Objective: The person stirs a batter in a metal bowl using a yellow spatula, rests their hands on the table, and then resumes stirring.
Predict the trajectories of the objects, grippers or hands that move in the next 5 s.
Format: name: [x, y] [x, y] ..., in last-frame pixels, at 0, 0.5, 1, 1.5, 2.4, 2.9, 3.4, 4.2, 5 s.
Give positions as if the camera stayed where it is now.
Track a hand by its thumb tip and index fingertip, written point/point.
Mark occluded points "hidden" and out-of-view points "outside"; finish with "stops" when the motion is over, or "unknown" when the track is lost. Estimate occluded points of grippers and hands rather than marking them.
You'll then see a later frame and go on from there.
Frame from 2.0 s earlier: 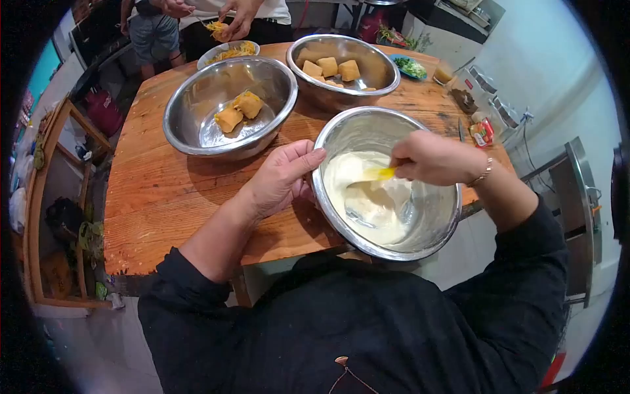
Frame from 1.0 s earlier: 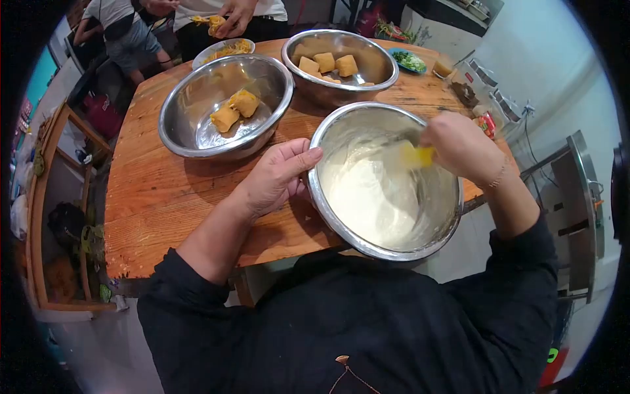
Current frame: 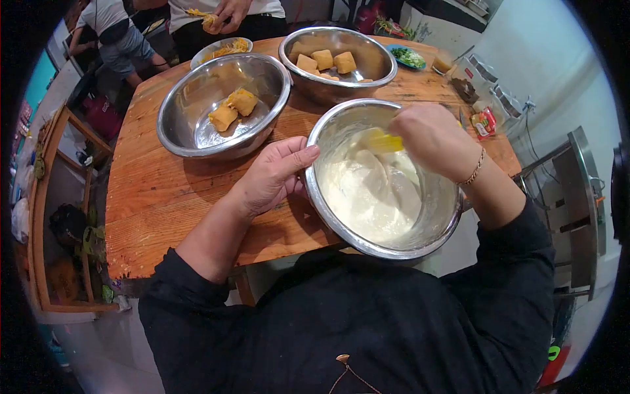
yellow spatula: [392, 143] [380, 160] [356, 132] [403, 167] [379, 161] [373, 165] [363, 160] [395, 149] [345, 131]
right hand: [407, 138]/[402, 135] [399, 153]/[388, 148] [374, 132]/[386, 130] [418, 159]/[420, 159] [397, 165]/[400, 164] [395, 162]/[382, 157] [371, 147]/[364, 150] [406, 136]/[400, 138] [362, 129]/[367, 124]

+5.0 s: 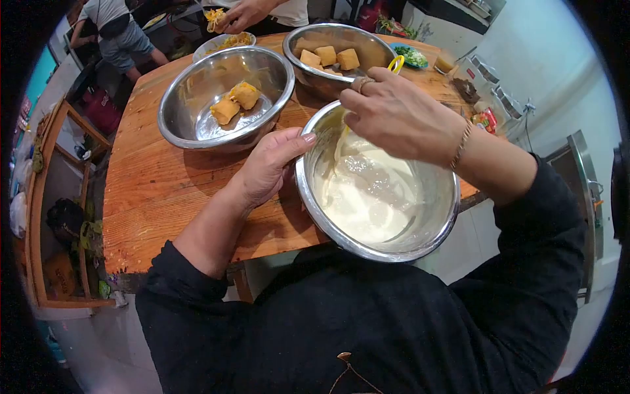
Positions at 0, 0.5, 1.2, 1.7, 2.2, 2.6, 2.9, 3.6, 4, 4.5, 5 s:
metal bowl of white batter: [377, 179] [381, 174] [379, 180] [379, 180] [379, 180] [380, 181] [380, 180] [381, 180] [379, 180] [383, 165] [377, 165]
yellow spatula: [349, 126] [422, 193] [376, 194] [381, 170] [375, 180] [396, 145] [414, 180] [359, 147] [351, 158] [430, 178] [429, 193]
left hand: [311, 134]/[327, 141] [313, 134]/[323, 144] [307, 140]/[313, 150] [313, 134]/[315, 148] [313, 134]/[316, 147] [313, 133]/[316, 148] [314, 134]/[317, 149] [315, 130]/[323, 143] [314, 132]/[324, 144] [313, 142]/[335, 146] [309, 141]/[323, 146]
right hand: [367, 124]/[371, 120] [438, 183]/[443, 185] [388, 196]/[384, 188] [401, 177]/[402, 177] [402, 187]/[395, 179] [407, 149]/[410, 147] [425, 166]/[425, 166] [374, 142]/[375, 142] [372, 169]/[374, 163] [444, 161]/[446, 164] [442, 185]/[446, 182]

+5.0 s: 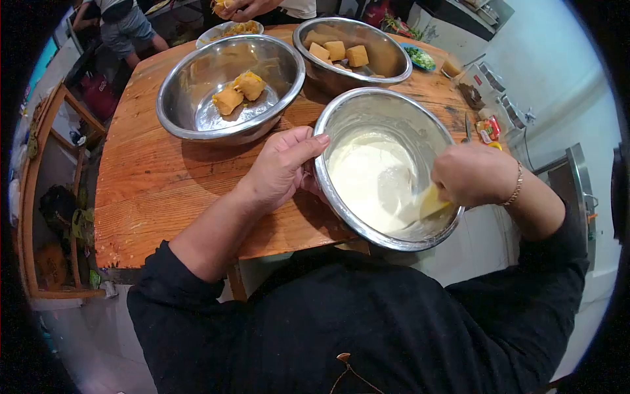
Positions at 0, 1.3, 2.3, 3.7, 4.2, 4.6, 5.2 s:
yellow spatula: [435, 199] [450, 160] [443, 152] [421, 138] [410, 146] [409, 134] [423, 182]
right hand: [449, 192]/[453, 189] [496, 175]/[493, 160] [471, 151]/[467, 151] [448, 135]/[447, 137] [435, 152]/[433, 149] [426, 144]/[428, 137] [456, 184]/[453, 183]

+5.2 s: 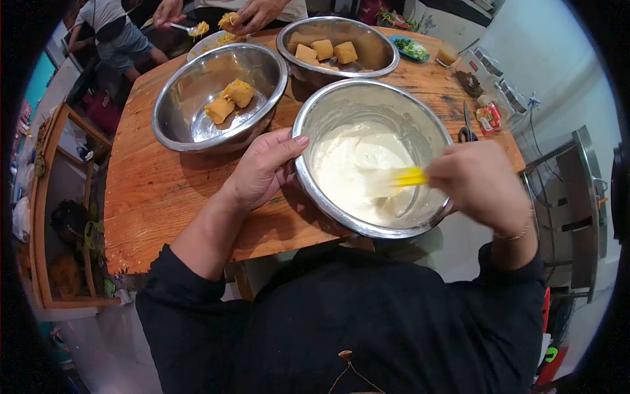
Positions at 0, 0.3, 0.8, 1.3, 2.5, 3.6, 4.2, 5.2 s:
yellow spatula: [411, 176] [385, 174] [414, 173] [425, 155] [384, 181] [423, 151] [391, 145] [373, 172]
right hand: [446, 176]/[445, 175] [418, 180]/[418, 183] [441, 174]/[444, 175] [444, 155]/[445, 154] [412, 183]/[414, 181] [442, 155]/[446, 154] [414, 157]/[415, 157] [400, 177]/[401, 176]

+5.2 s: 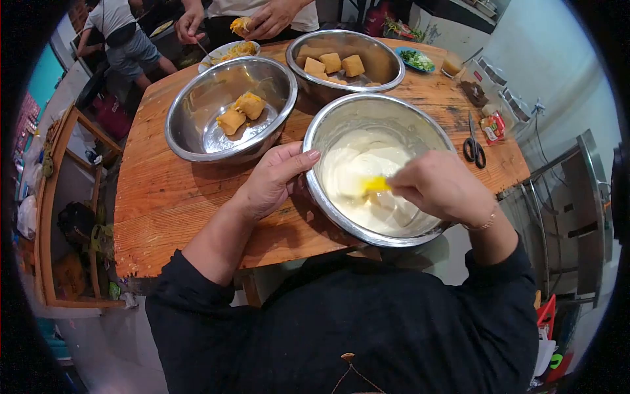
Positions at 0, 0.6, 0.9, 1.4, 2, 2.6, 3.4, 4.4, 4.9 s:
yellow spatula: [379, 184] [415, 191] [383, 171] [382, 181] [395, 189] [423, 156] [425, 192] [407, 199] [420, 181]
right hand: [405, 189]/[406, 188] [440, 191]/[439, 188] [408, 180]/[406, 177] [408, 188]/[407, 184] [423, 195]/[421, 187] [441, 167]/[439, 158] [450, 182]/[453, 183] [441, 201]/[431, 198] [448, 183]/[439, 172]

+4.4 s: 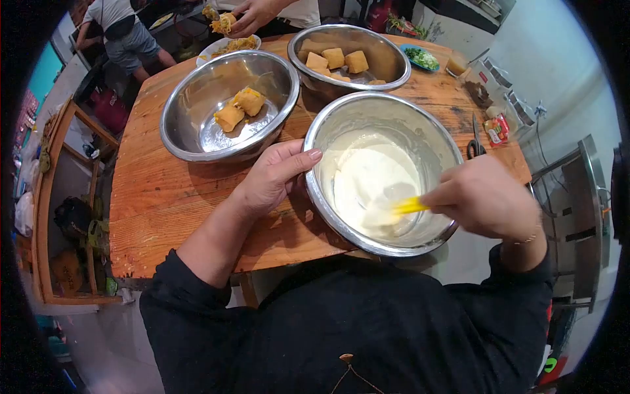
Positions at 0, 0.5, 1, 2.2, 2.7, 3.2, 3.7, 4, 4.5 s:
yellow spatula: [411, 205] [425, 185] [430, 164] [387, 177] [393, 193] [404, 198] [421, 181] [385, 165] [389, 186]
right hand: [446, 208]/[437, 204] [454, 188]/[445, 177] [451, 171]/[445, 158] [418, 188]/[414, 181] [419, 196]/[416, 189] [435, 207]/[427, 194] [447, 189]/[442, 180] [411, 182]/[407, 171] [414, 198]/[409, 187]

